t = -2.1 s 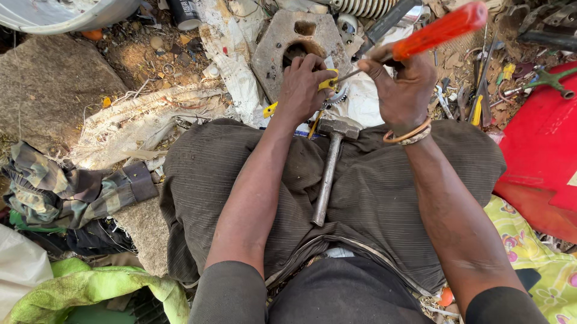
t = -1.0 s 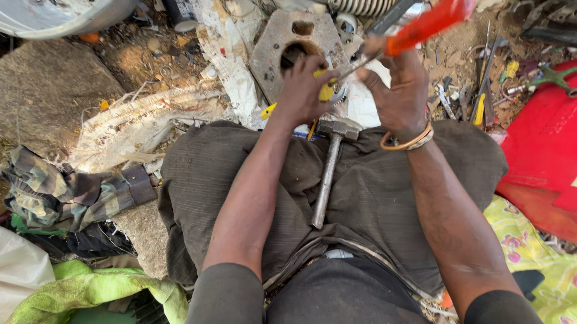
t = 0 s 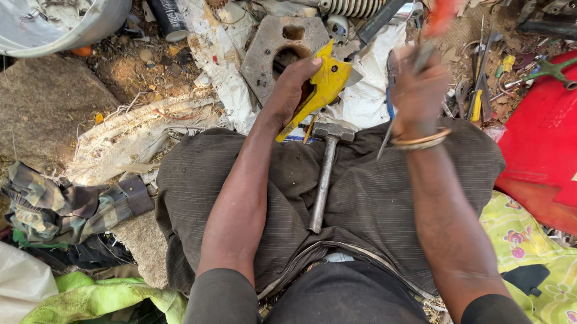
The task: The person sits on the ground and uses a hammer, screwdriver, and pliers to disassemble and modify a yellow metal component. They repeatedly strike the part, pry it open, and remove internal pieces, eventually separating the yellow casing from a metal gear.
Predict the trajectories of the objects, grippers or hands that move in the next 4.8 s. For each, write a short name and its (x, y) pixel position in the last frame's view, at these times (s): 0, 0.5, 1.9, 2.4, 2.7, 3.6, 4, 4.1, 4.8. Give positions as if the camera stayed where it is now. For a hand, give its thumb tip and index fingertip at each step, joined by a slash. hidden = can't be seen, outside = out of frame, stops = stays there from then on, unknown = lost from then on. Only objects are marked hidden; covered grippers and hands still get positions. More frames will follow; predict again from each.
yellow metal cutter casing with gear: (322, 88) (332, 73) (313, 103) (315, 104) (316, 93) (340, 103) (342, 82) (344, 86) (347, 97)
red-handled screwdriver: (417, 67) (367, 68) (425, 63) (429, 51) (465, 76) (383, 103) (395, 99) (386, 109) (364, 113)
left hand: (318, 60)/(331, 66) (309, 62)/(326, 48) (286, 50)/(317, 76) (294, 52)/(321, 80) (287, 50)/(317, 69) (346, 70)/(338, 72) (350, 96)/(340, 91) (345, 95)/(331, 98) (345, 118)/(324, 121)
right hand: (408, 48)/(406, 53) (329, 95)/(347, 80) (424, 59)/(448, 55) (445, 49)/(466, 31) (465, 58)/(464, 53) (367, 112)/(370, 112) (389, 98)/(379, 100) (385, 107)/(373, 105) (381, 106)/(379, 96)

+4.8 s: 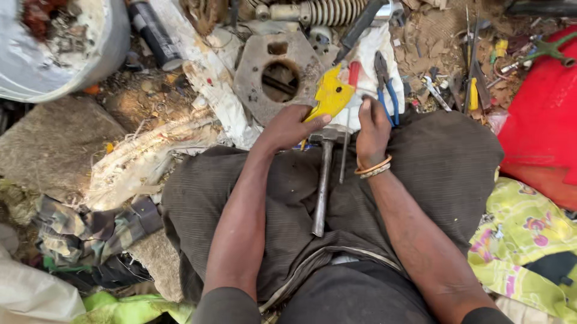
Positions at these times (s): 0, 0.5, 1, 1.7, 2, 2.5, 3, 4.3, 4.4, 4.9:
yellow metal cutter casing with gear: (329, 97) (306, 94) (301, 94) (293, 81) (287, 91) (293, 109) (284, 107) (268, 72) (263, 75) (251, 91)
blue-handled pliers: (385, 85) (385, 85) (385, 85) (385, 85) (385, 85) (385, 85) (385, 85) (332, 147) (325, 148) (317, 133)
left hand: (328, 118)/(311, 123) (301, 83)/(316, 112) (296, 82)/(310, 113) (199, 67)/(216, 73) (148, 71)/(175, 83) (231, 72)/(246, 79) (271, 70)/(284, 67) (256, 55)/(271, 66) (257, 61)/(274, 64) (270, 80)/(278, 66)
right hand: (366, 102)/(364, 93) (355, 104)/(346, 86) (361, 102)/(351, 95) (307, 100)/(299, 116) (304, 110)/(297, 126) (316, 112)/(305, 141) (304, 133)/(298, 151) (334, 148)/(317, 145) (325, 155)/(308, 147) (320, 136)/(309, 135)

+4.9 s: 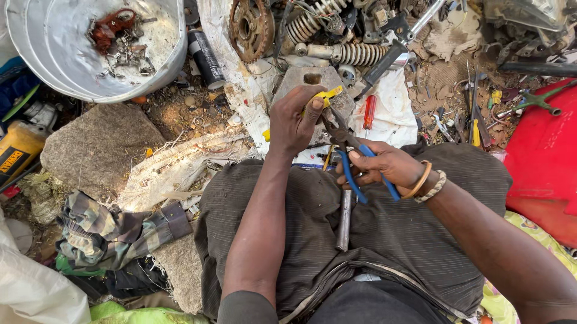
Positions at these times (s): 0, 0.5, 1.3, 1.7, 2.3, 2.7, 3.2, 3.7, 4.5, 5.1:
yellow metal cutter casing with gear: (319, 99) (318, 97) (310, 88) (324, 114) (384, 194) (384, 194) (283, 149) (310, 119) (308, 112) (303, 108)
blue-handled pliers: (352, 148) (354, 148) (349, 174) (346, 181) (346, 181) (346, 181) (332, 177) (355, 168) (352, 140) (336, 121)
left hand: (323, 97)/(325, 89) (326, 98)/(326, 90) (310, 98)/(301, 84) (317, 114)/(309, 99) (352, 163)/(346, 139) (334, 207)/(325, 176) (273, 149)/(273, 140) (298, 138)/(287, 119) (296, 121)/(285, 131) (294, 148)/(278, 141)
right hand: (353, 153)/(340, 153) (354, 153)/(350, 164) (342, 170)/(343, 173) (445, 168)/(445, 161) (388, 167)/(391, 156) (395, 195)/(395, 176) (320, 178)/(340, 149) (351, 171)/(346, 155) (344, 157)/(343, 143) (334, 137)/(335, 140)

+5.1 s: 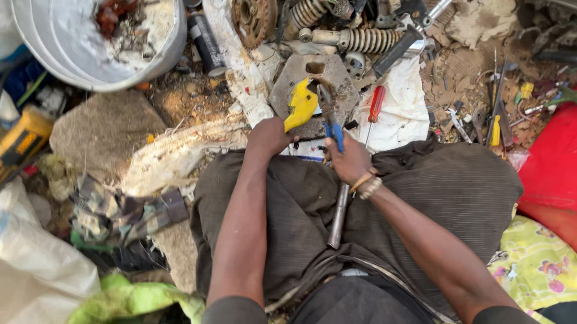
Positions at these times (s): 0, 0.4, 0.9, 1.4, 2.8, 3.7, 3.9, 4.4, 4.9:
yellow metal cutter casing with gear: (300, 108) (295, 112) (297, 113) (302, 127) (308, 120) (316, 128) (305, 111) (303, 114) (301, 118)
blue-handled pliers: (331, 122) (330, 126) (366, 116) (349, 155) (351, 156) (347, 169) (346, 189) (359, 174) (307, 142)
left hand: (294, 147)/(278, 140) (290, 147)/(277, 137) (280, 149)/(278, 142) (288, 149)/(280, 141) (284, 119)/(290, 111) (312, 132)/(305, 120) (305, 126)/(295, 110) (307, 126)/(295, 104) (303, 124)/(298, 103)
right hand: (328, 139)/(330, 141) (333, 144)/(337, 142) (347, 142)/(345, 141) (334, 148)/(339, 156) (350, 160)/(344, 161) (342, 178)/(334, 178) (341, 202)/(339, 184) (351, 195)/(347, 179) (267, 201)/(262, 184)

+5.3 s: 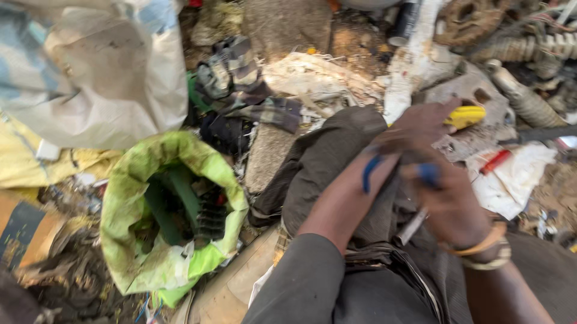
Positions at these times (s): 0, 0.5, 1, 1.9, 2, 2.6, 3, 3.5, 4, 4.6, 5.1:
yellow metal cutter casing with gear: (462, 117) (475, 131) (490, 135) (452, 138) (448, 139) (435, 142) (441, 125) (458, 142) stops
blue-handled pliers: (398, 160) (493, 210) stops
yellow-handled screwdriver: outside outside outside outside outside outside outside outside outside outside (504, 210)
left hand: (449, 128)/(454, 101) (481, 134)/(480, 126) (490, 132)/(480, 134) (463, 107)/(470, 117) (462, 105)/(470, 119) (462, 116)/(458, 117) (459, 121)/(450, 115) (460, 159)/(441, 135) (454, 147)/(436, 135) (451, 139)/(429, 141) (446, 134)/(428, 148)
right hand: (416, 175)/(406, 156) (509, 188)/(531, 182) (494, 163)/(494, 168) (445, 159)/(443, 163) (450, 160)/(458, 158) (483, 172)/(500, 164) (517, 224)/(521, 218) outside (574, 273)/outside outside (515, 236)/(528, 222)

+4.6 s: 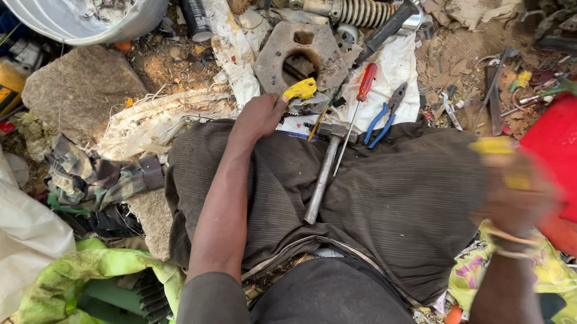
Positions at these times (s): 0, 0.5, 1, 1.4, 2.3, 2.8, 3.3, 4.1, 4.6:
yellow metal cutter casing with gear: (298, 91) (295, 94) (295, 88) (297, 84) (285, 71) (319, 67) (299, 88) (269, 94) (270, 93)
yellow-handled screwdriver: (494, 147) (351, 142) (336, 129) (348, 101) (377, 83) (356, 94) (367, 59) (332, 147) (327, 154)
left hand: (286, 96)/(277, 107) (279, 96)/(279, 114) (286, 95)/(280, 110) (294, 110)/(282, 107) (287, 100)/(274, 93) (311, 95)/(313, 88) (288, 74)/(296, 84) (247, 65)/(272, 79) (246, 65)/(274, 79)
right hand: (481, 163)/(483, 155) (356, 167)/(355, 150) (334, 150)/(330, 133) (342, 110)/(351, 104) (378, 100)/(381, 90) (332, 101)/(349, 93) (335, 77)/(349, 68) (327, 168)/(333, 148) (326, 174)/(325, 156)

